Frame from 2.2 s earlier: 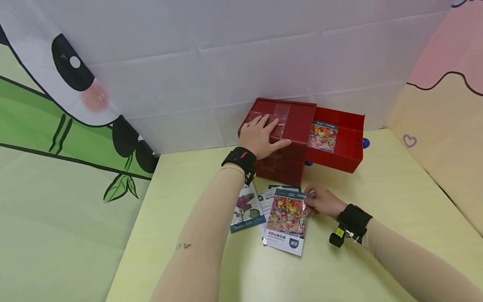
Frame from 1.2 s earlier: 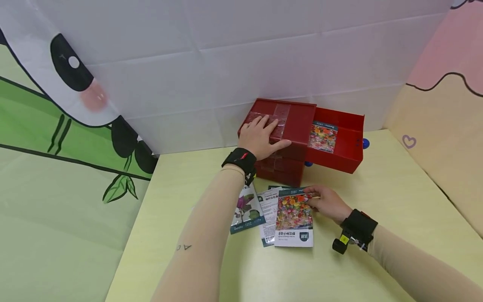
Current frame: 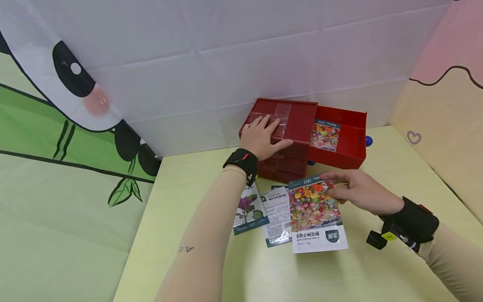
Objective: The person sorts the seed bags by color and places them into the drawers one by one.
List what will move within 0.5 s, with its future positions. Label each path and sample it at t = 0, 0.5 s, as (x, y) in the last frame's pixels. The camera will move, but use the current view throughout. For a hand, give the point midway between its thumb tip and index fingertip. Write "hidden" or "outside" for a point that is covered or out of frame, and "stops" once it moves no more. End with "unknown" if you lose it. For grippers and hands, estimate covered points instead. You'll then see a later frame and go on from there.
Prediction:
colorful flower seed packet: (316, 214) (334, 191)
right hand: (317, 184) (337, 161)

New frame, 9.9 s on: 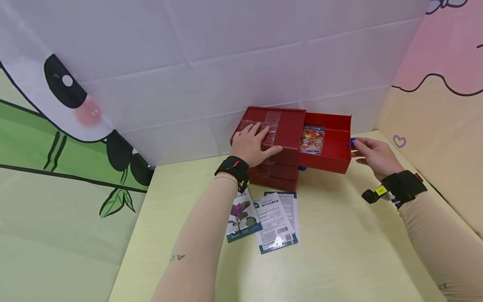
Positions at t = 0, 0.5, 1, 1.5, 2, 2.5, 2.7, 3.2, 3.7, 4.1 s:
red drawer with blue knob: (325, 143) (320, 143) (314, 140) (309, 140) (306, 138) stops
right hand: (346, 140) (336, 139) (322, 137) (313, 136) (304, 135) (298, 135) (297, 135) (296, 135) (300, 142) (297, 149)

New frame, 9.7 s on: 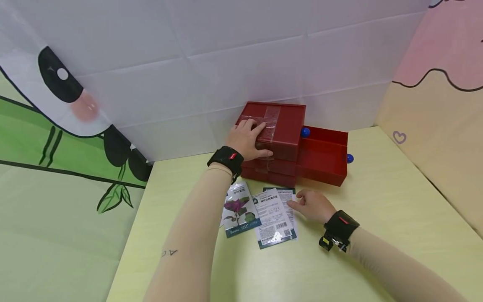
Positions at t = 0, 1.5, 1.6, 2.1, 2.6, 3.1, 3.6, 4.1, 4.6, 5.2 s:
white seed packet with teal edge: (274, 218) (275, 221) (275, 223) (276, 224) (287, 219) (299, 211) (313, 204) (324, 187) (336, 176) (338, 153)

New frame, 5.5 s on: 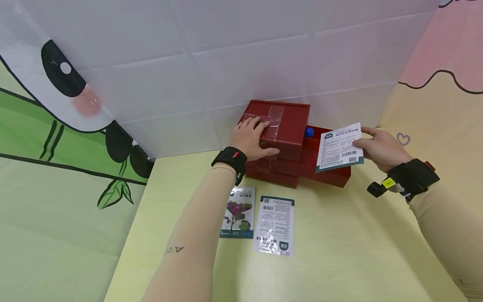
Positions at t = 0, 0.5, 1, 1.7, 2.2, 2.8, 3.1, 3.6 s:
white seed packet with teal edge: (340, 148) (335, 146) (331, 146) (328, 147) (325, 151) (321, 152) (319, 153) hidden
right hand: (346, 134) (341, 131) (337, 131) (332, 134) (326, 141) (321, 148) (320, 150) unknown

